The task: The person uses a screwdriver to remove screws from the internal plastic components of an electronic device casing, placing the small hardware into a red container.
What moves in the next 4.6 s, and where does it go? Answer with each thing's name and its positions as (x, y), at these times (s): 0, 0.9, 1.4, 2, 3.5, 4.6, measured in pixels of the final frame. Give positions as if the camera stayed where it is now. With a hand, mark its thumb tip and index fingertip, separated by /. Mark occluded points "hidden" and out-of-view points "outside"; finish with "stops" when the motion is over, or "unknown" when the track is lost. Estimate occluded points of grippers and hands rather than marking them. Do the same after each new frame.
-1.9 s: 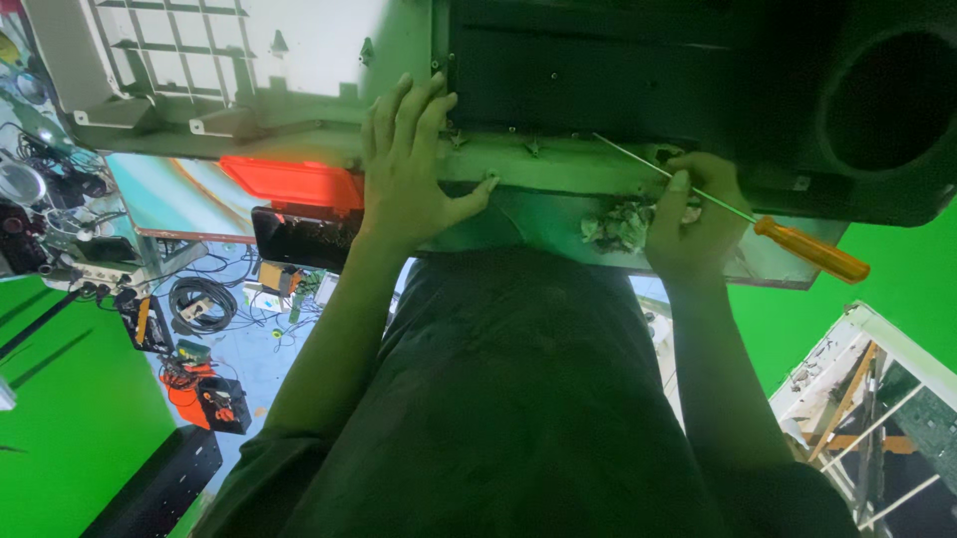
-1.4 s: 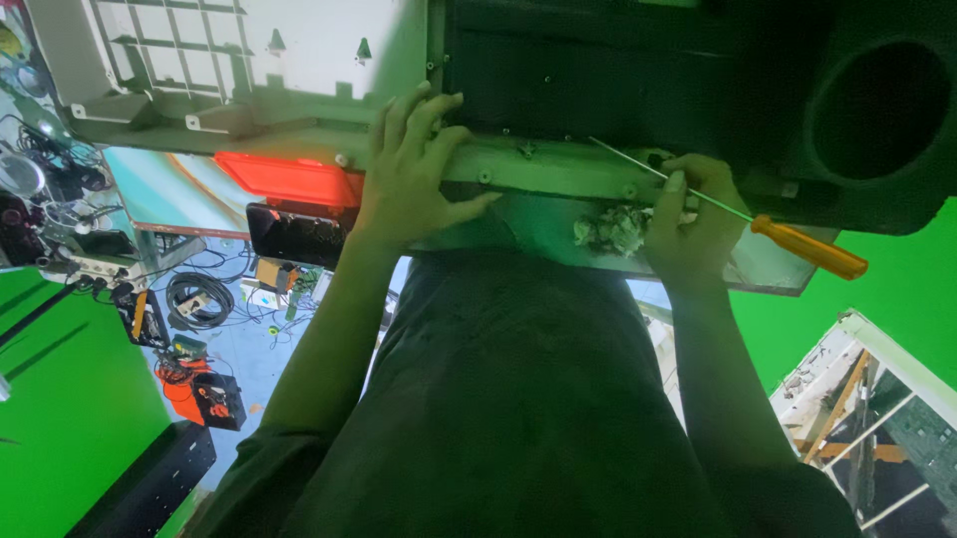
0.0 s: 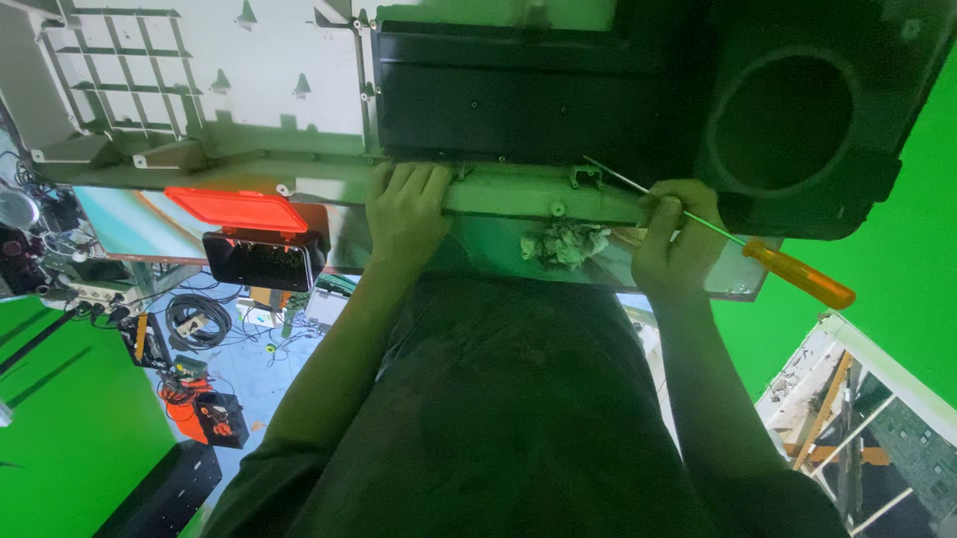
orange-handled screwdriver: (752, 250) (742, 243) (743, 244) (739, 246) (705, 265) (670, 263)
left hand: (437, 189)/(443, 175) (451, 208)/(456, 163) (453, 209)/(456, 163) (453, 201)/(450, 148) (577, 216)/(548, 171) (570, 207)/(528, 169)
right hand: (669, 196)/(656, 195) (658, 191)/(647, 191) (659, 194)/(650, 192) (652, 195)/(647, 186) (640, 210)/(639, 209) (606, 209)/(605, 200)

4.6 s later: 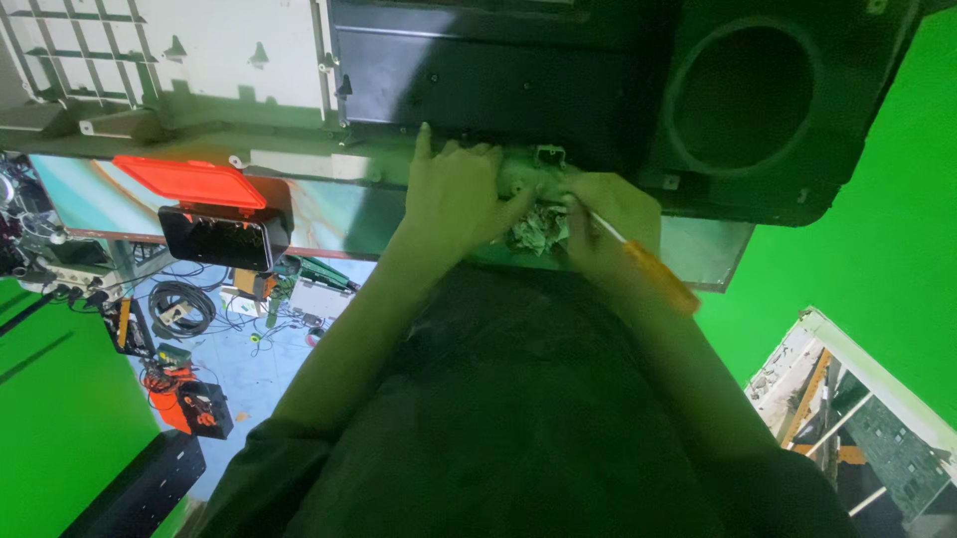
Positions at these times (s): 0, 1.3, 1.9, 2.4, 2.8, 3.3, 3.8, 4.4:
orange-handled screwdriver: (631, 250) (632, 253) (557, 243) (579, 232) (587, 233) (649, 242) (638, 238) (630, 243)
left hand: (534, 194)/(494, 156) (509, 141)/(558, 56) (473, 136)/(523, 45) (364, 66)/(468, 18) (401, 71)/(467, 11) (436, 50)/(466, 94) (459, 43)/(473, 72) (468, 43)/(483, 82)
right hand: (567, 195)/(566, 186) (569, 201)/(570, 194) (541, 202)/(535, 180) (536, 188)/(537, 180) (543, 192)/(542, 181) (582, 184)/(575, 180) (571, 190)/(568, 184) (568, 193)/(564, 184)

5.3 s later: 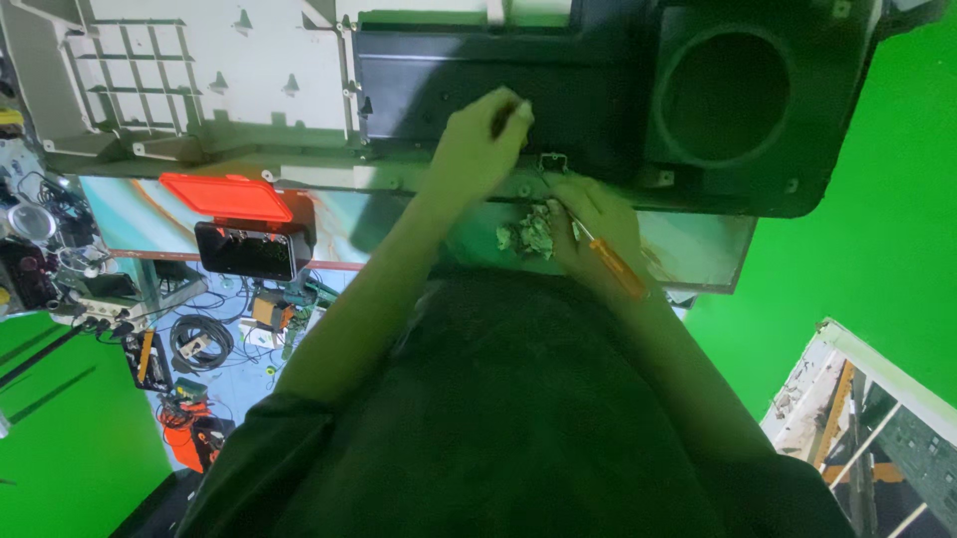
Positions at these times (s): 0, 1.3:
orange-handled screwdriver: (597, 245) (642, 185)
left hand: (525, 107)/(525, 121) (471, 198)/(477, 178)
right hand: (551, 201)/(551, 184) (635, 181)/(635, 165)

